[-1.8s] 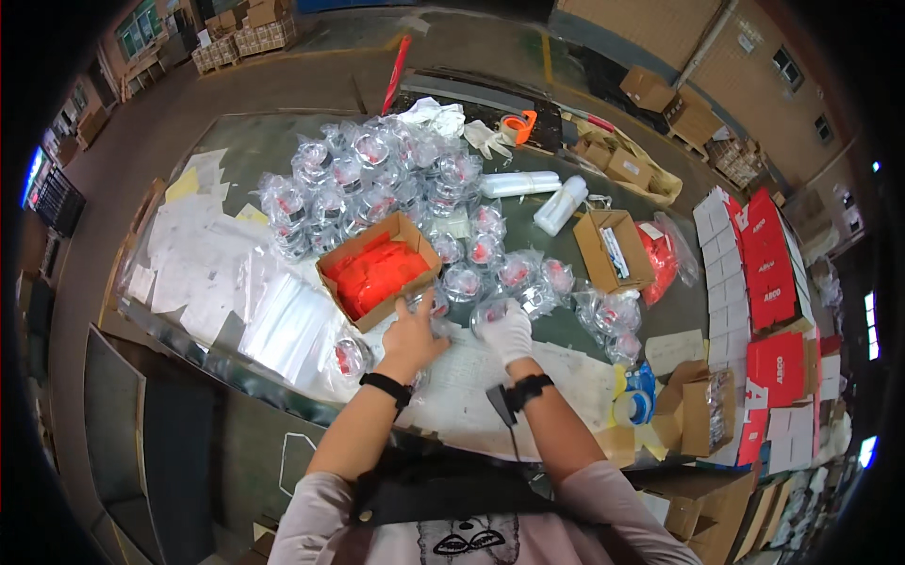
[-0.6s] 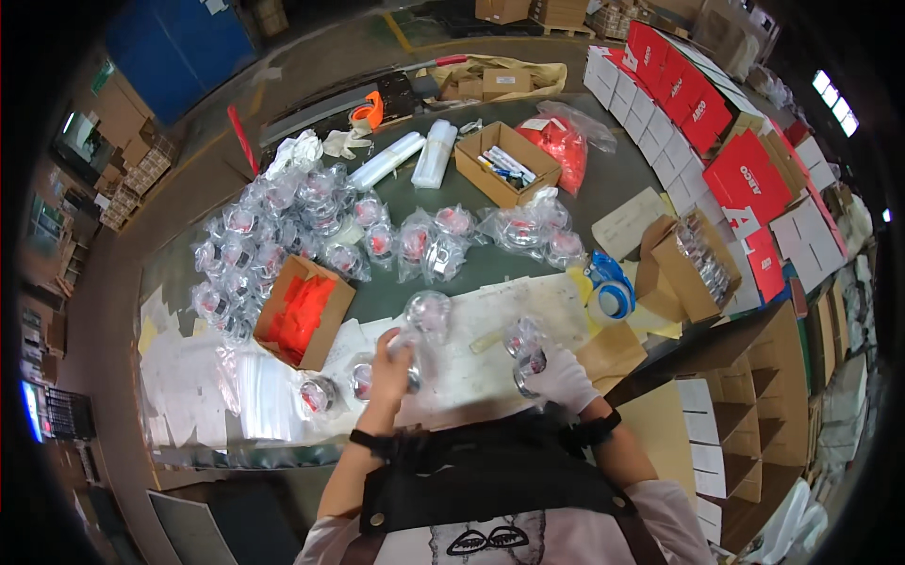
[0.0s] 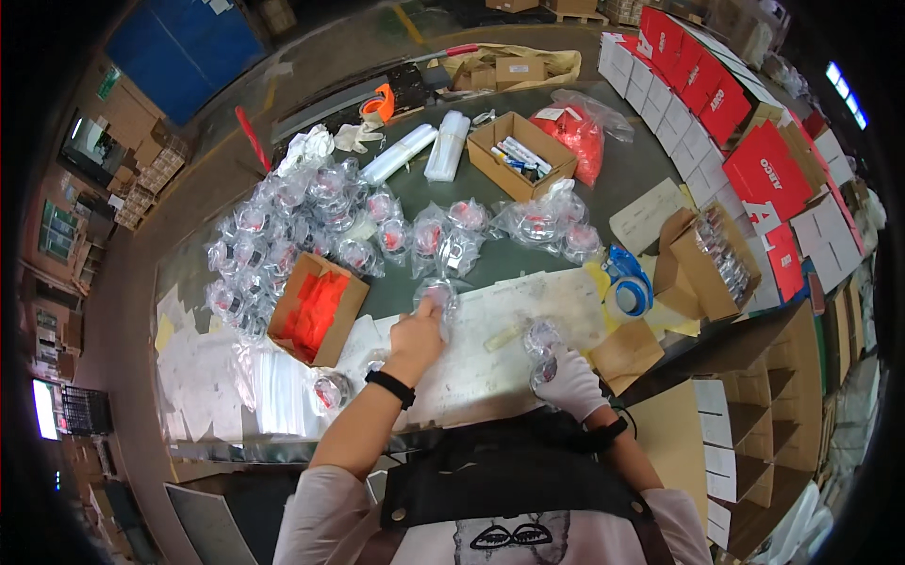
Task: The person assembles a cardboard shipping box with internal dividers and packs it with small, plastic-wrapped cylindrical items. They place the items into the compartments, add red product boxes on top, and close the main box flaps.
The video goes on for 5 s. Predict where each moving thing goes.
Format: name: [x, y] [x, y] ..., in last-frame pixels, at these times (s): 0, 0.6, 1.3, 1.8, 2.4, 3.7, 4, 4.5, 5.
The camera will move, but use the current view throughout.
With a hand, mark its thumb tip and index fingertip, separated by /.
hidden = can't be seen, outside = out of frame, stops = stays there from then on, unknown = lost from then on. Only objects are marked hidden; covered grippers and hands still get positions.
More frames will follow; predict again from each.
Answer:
pair of plastic-wrapped chrome discs: [544, 355] [732, 423] [705, 372] [719, 379] stops
pair of plastic-wrapped chrome discs: [434, 301] [442, 311] [601, 364] [685, 387] hidden hidden hidden hidden hidden
pair of plastic-wrapped chrome discs: hidden hidden hidden hidden hidden [496, 256] [519, 244] [566, 328] [519, 311]
pair of plastic-wrapped chrome discs: hidden hidden hidden hidden hidden [427, 327] [433, 338] [432, 372] [468, 357]
left hand: [438, 334]/[434, 315] [440, 334]/[443, 318] [640, 395]/[645, 375] [700, 398]/[696, 391] [695, 433]/[692, 423] [474, 363]/[448, 317] [471, 360]/[444, 330] [453, 386]/[439, 356] [477, 392]/[464, 357]
right hand: [543, 377]/[556, 352] [722, 456]/[721, 420] [692, 376]/[697, 375] [755, 534]/[755, 528] [746, 513]/[746, 506] [503, 268]/[511, 242] [518, 259]/[531, 231] [559, 338]/[572, 312] [537, 331]/[538, 304]

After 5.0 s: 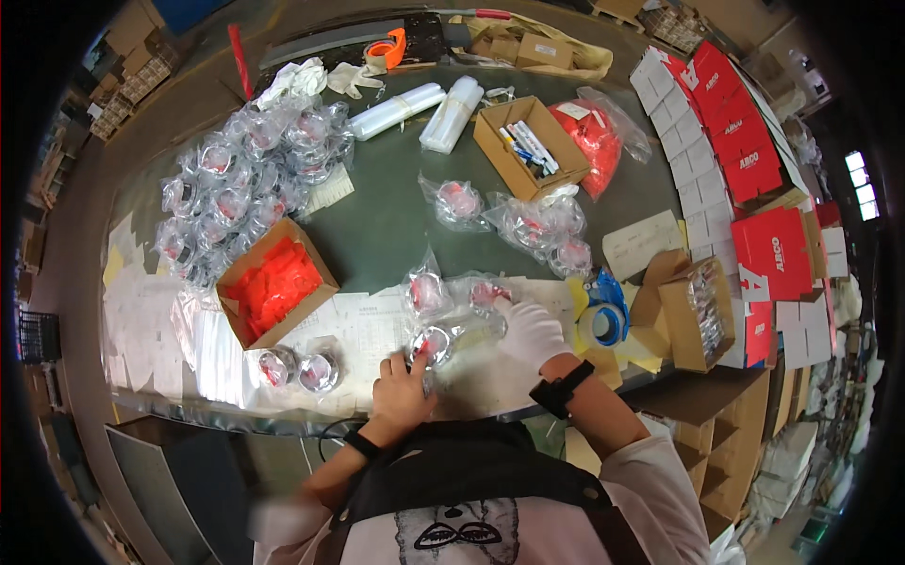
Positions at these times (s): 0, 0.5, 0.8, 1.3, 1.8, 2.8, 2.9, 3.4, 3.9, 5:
pair of plastic-wrapped chrome discs: [489, 311] [601, 416] [684, 506] [651, 464] [667, 474] stops
pair of plastic-wrapped chrome discs: [427, 350] [474, 365] [614, 444] [640, 489] [649, 462] [712, 542] [712, 537] [659, 491] hidden hidden
pair of plastic-wrapped chrome discs: [297, 370] hidden hidden hidden hidden hidden hidden hidden hidden [327, 372]
left hand: [431, 388]/[423, 350] [422, 359]/[421, 350] [528, 409]/[530, 402] [564, 463]/[552, 431] [570, 416]/[573, 408] [665, 510]/[663, 499] [688, 516]/[680, 508] [609, 483]/[627, 470] [654, 530]/[658, 519] [325, 390]/[305, 358]
right hand: [503, 335]/[510, 308] [598, 428]/[595, 407] [678, 515]/[682, 503] [636, 462]/[638, 468] [660, 498]/[649, 467] outside outside [480, 562]/[479, 558] [501, 540]/[501, 536] [417, 302]/[431, 290]

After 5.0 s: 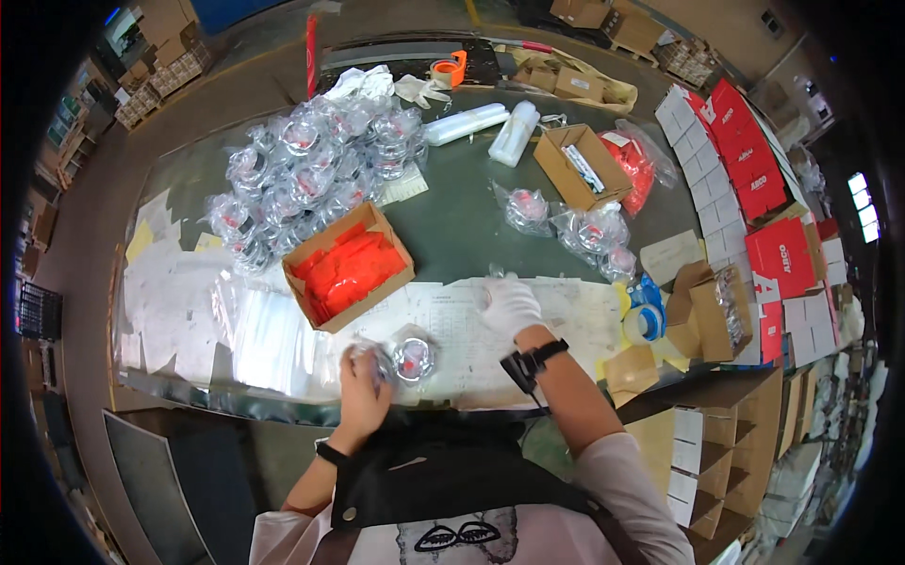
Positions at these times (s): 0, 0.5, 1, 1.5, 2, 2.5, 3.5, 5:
pair of plastic-wrapped chrome discs: [496, 288] [533, 281] [530, 229] [634, 487] [675, 511] stops
pair of plastic-wrapped chrome discs: [392, 362] [427, 350] [440, 342] [472, 351] [664, 470] [734, 516] [663, 522] [670, 522]
left hand: [383, 382]/[367, 349] [419, 375]/[403, 340] [438, 379]/[437, 349] [462, 349]/[461, 338] [642, 468]/[640, 455] [721, 517]/[719, 508] [647, 527]/[647, 525] [643, 537]/[642, 532]
right hand: [481, 299]/[493, 290] [523, 290]/[533, 260] [531, 243]/[537, 223] [633, 497]/[638, 481] [678, 508]/[675, 506] [693, 520]/[695, 517] [599, 541]/[595, 533] [572, 511]/[571, 505]

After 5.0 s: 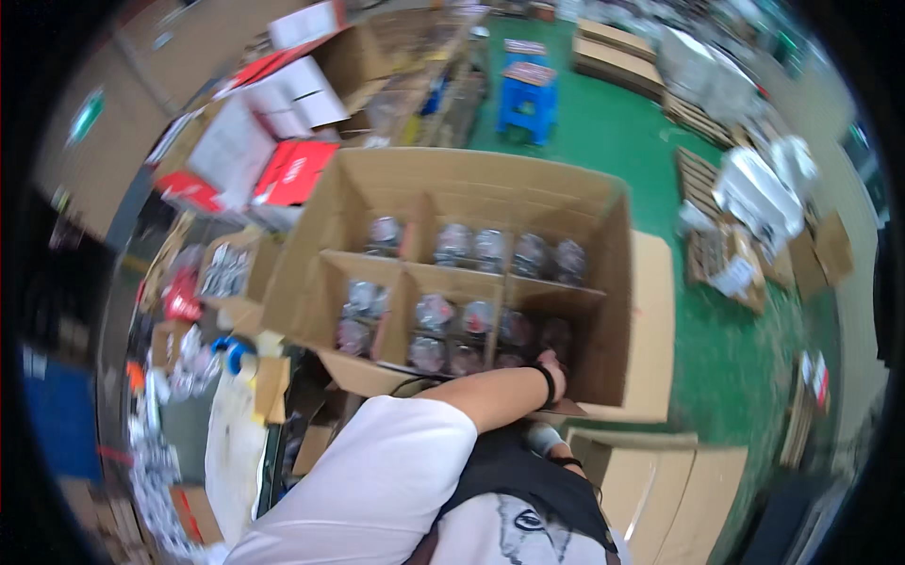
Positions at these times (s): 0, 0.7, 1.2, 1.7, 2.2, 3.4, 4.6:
bunch of wrapped chrome tubes: hidden [214, 291] [221, 282] [211, 289] [196, 383] [199, 347] [416, 250]
bunch of wrapped chrome tubes: hidden hidden hidden [226, 265] [229, 262] [216, 276] [464, 258]
left hand: [545, 394]/[545, 387] [201, 298]/[199, 298] [250, 298]/[228, 289] [224, 298]/[210, 282] [198, 380]/[200, 376] [207, 345]/[209, 334] [423, 256]/[420, 240]
right hand: [514, 429]/[512, 423] [463, 408]/[463, 410] [209, 252]/[213, 255] [229, 258]/[226, 260] [239, 257]/[237, 262] [222, 286]/[223, 285] [475, 273]/[464, 267]

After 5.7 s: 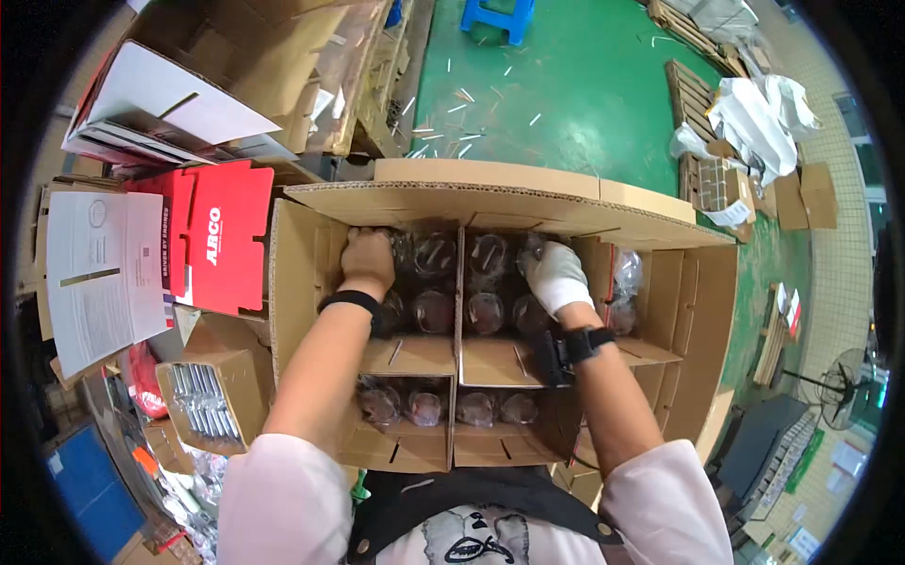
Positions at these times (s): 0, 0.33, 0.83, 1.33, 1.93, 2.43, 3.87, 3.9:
bunch of wrapped chrome tubes: [385, 246] [427, 280] [438, 298] [412, 302] [378, 302] [413, 272] hidden hidden
bunch of wrapped chrome tubes: [532, 256] [487, 306] [546, 291] [540, 308] [516, 290] [516, 290] hidden hidden
bunch of wrapped chrome tubes: hidden hidden hidden hidden hidden hidden [206, 386] [217, 361]
left hand: [384, 259]/[382, 246] [441, 308]/[421, 288] [434, 308]/[432, 300] [415, 304]/[392, 302] [369, 318]/[368, 313] [383, 226]/[383, 228] [218, 452]/[209, 446] [223, 444]/[210, 437]
right hand: [533, 261]/[541, 262] [492, 319]/[500, 311] [538, 287]/[548, 302] [546, 297]/[549, 293] [612, 386]/[610, 382] [581, 410]/[580, 403] [210, 374]/[205, 367] [217, 346]/[211, 338]

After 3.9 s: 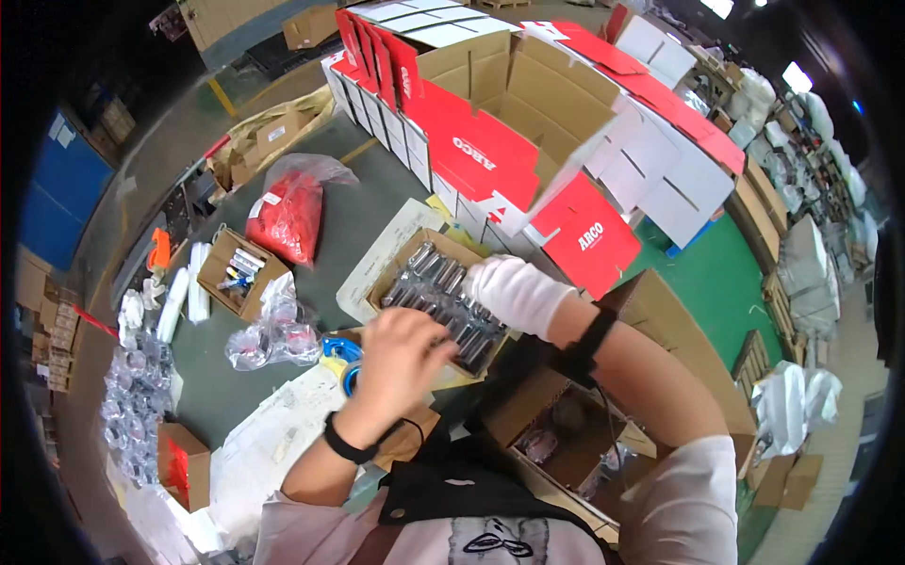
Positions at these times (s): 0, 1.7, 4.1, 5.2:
bunch of wrapped chrome tubes: [475, 294] [676, 409] [668, 414] [669, 434]
bunch of wrapped chrome tubes: [406, 294] [404, 333] [541, 401] [523, 412]
left hand: [450, 350]/[440, 335] [408, 376]/[407, 336] [540, 419]/[536, 394] [531, 414]/[528, 407]
right hand: [497, 285]/[492, 276] [645, 438]/[651, 402] [656, 412]/[657, 410] [672, 423]/[674, 428]

